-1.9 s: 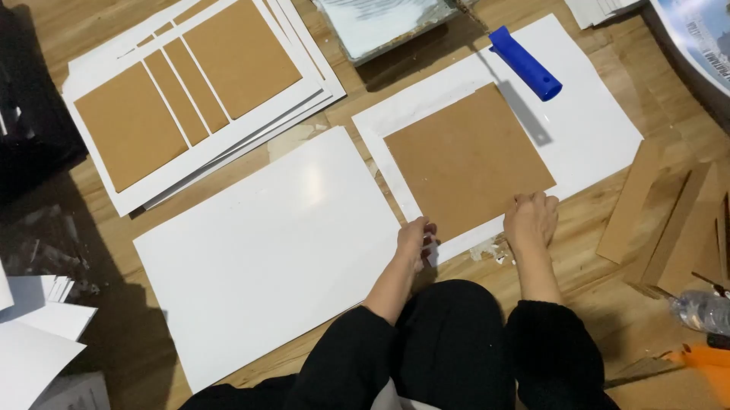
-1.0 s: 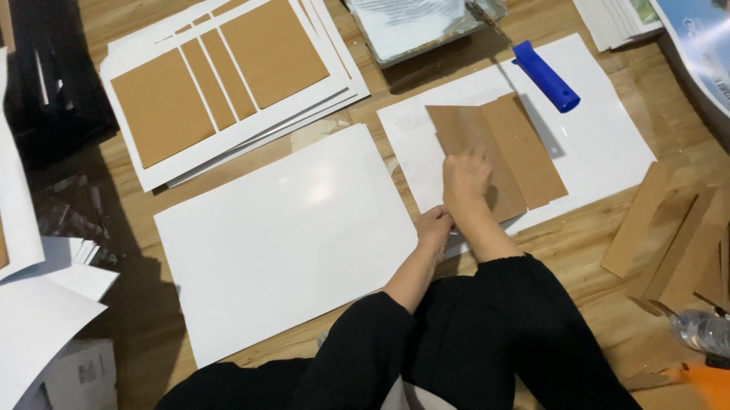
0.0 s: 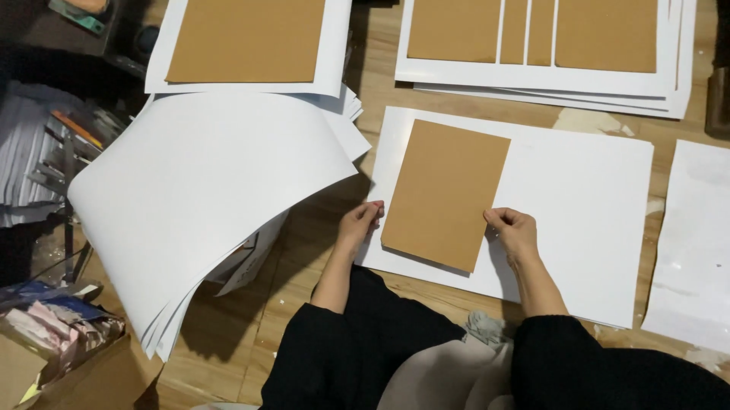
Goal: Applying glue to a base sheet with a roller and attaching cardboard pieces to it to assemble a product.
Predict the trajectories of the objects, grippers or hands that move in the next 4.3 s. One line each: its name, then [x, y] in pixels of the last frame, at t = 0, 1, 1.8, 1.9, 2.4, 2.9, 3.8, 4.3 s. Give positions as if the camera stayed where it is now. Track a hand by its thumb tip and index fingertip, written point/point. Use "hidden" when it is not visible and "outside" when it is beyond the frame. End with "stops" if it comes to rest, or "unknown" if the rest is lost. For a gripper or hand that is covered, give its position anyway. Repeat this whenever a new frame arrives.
large brown cardboard panel: [446, 196] [428, 191] [429, 194] stops
right hand: [486, 211]/[487, 219] [463, 209]/[472, 213] [465, 215]/[473, 219] stops

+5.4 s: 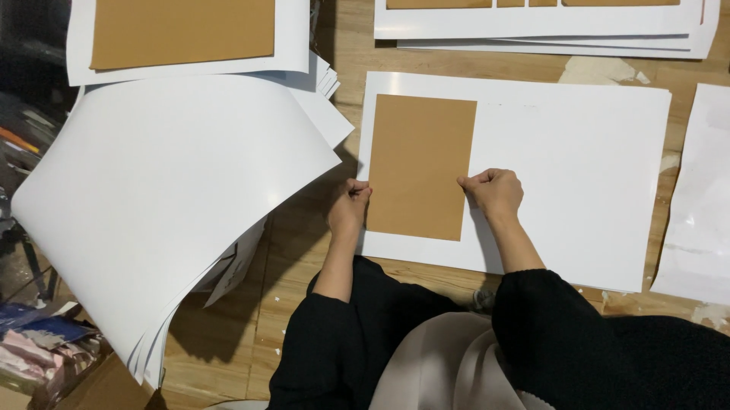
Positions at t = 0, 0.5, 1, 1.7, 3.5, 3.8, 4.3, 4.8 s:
narrow brown cardboard strip: hidden hidden hidden hidden outside [513, 157] [491, 164] [487, 164]
left hand: [369, 192]/[368, 189] [368, 192]/[367, 190] [372, 191]/[383, 145] [373, 178]/[394, 128] [464, 231]/[399, 208] [460, 230]/[397, 207] [470, 205]/[461, 169] [473, 203]/[474, 170]
right hand: [464, 183]/[473, 188] [464, 184]/[474, 189] [460, 178]/[467, 130] [455, 179]/[456, 139] [719, 208]/[725, 206] [523, 197]/[522, 194] [502, 202]/[502, 202] [499, 204]/[501, 205]

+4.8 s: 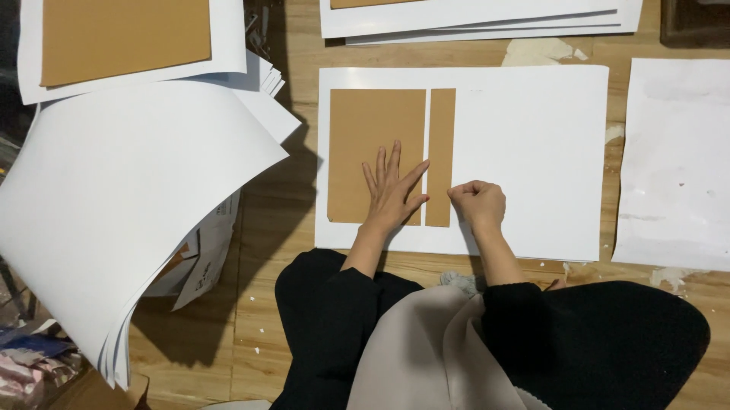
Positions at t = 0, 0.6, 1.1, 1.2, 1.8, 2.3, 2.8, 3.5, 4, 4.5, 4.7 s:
left hand: [429, 196]/[427, 163] [430, 197]/[428, 165] [429, 196]/[428, 165] [429, 196]/[428, 165] [379, 200]/[369, 163] [336, 223]/[329, 198] [334, 223]/[330, 199] [333, 223]/[330, 201] [331, 223]/[329, 202] [372, 211]/[365, 180] [420, 208]/[418, 175]
right hand: [455, 196]/[457, 197] [451, 199]/[457, 196] [450, 199]/[457, 196] [451, 199]/[456, 196] [452, 205]/[457, 196] [419, 231]/[423, 228] [420, 229]/[422, 229] [420, 230]/[420, 229] [418, 230]/[419, 229] [449, 212]/[454, 197] [442, 218]/[452, 189]

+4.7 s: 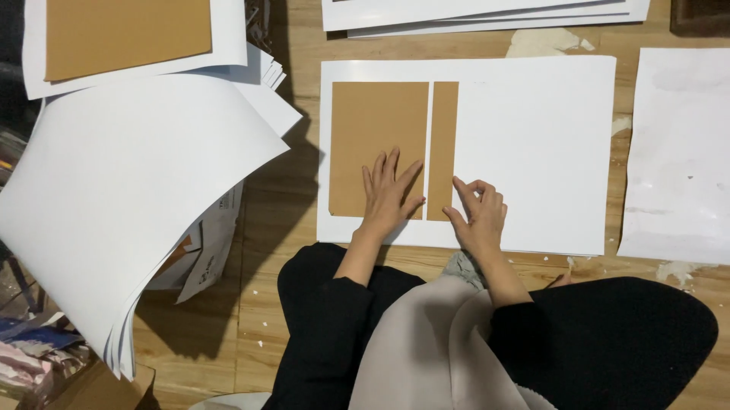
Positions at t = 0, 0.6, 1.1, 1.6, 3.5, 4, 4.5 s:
left hand: [421, 197]/[418, 164] [427, 200]/[426, 167] [428, 200]/[427, 167] [429, 201]/[426, 166] [433, 195]/[425, 160] [430, 197]/[424, 162] [441, 193]/[432, 158]

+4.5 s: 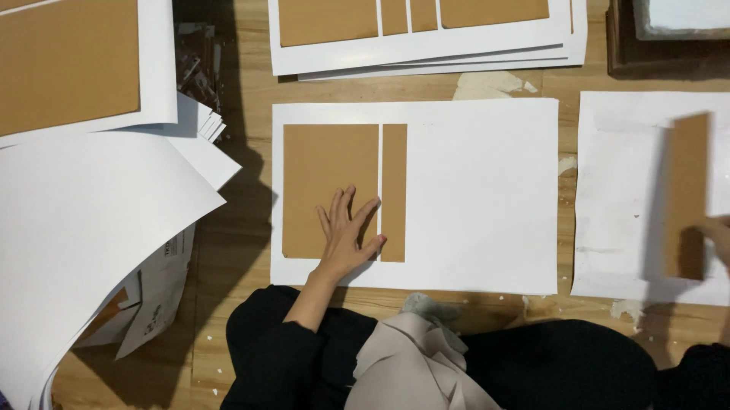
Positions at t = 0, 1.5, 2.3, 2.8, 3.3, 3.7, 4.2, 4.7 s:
narrow brown cardboard strip: [688, 196] [421, 195] [421, 196] [422, 196] [422, 196] [421, 196] [431, 185] [431, 185]
left hand: [386, 236]/[378, 201] [414, 229]/[410, 192] [414, 231]/[410, 193] [413, 232]/[410, 194] [415, 231]/[410, 193] [414, 231]/[410, 194] [410, 218]/[400, 181] [400, 175]/[399, 141]
right hand: [674, 222]/[684, 225] [435, 229]/[439, 221] [433, 230]/[438, 223] [433, 230]/[437, 223] [433, 230]/[437, 222] [434, 231]/[437, 222] [448, 221]/[442, 215] [407, 177]/[416, 147]

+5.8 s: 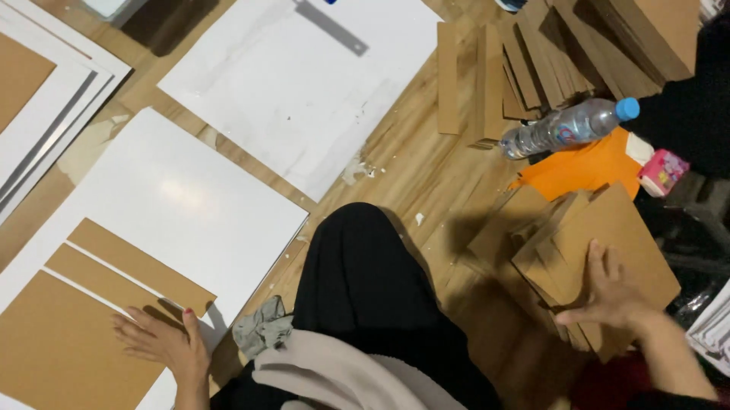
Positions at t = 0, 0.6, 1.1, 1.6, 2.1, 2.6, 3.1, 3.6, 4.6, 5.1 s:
large brown cardboard panel: [610, 262] [607, 256] [539, 163] [291, 91] [266, 89] stops
glue roller with blue handle: outside outside outside outside outside outside outside [338, 87] [400, 96] [346, 73]
left hand: [188, 309]/[129, 310] [316, 273]/[274, 244] [340, 268]/[332, 235] [277, 179]/[262, 158] [287, 165]/[275, 137] [301, 174]/[290, 154] [306, 179]/[300, 157] [303, 177]/[300, 171] [298, 179]/[296, 169] [305, 180]/[299, 167]
right hand: [557, 312]/[600, 240] [610, 262]/[639, 236] [577, 141]/[583, 118] [319, 56]/[311, 33] [282, 26]/[282, 3] outside [403, 57]/[378, 7] [397, 134]/[379, 108] [481, 140]/[454, 112] [422, 114]/[393, 89]

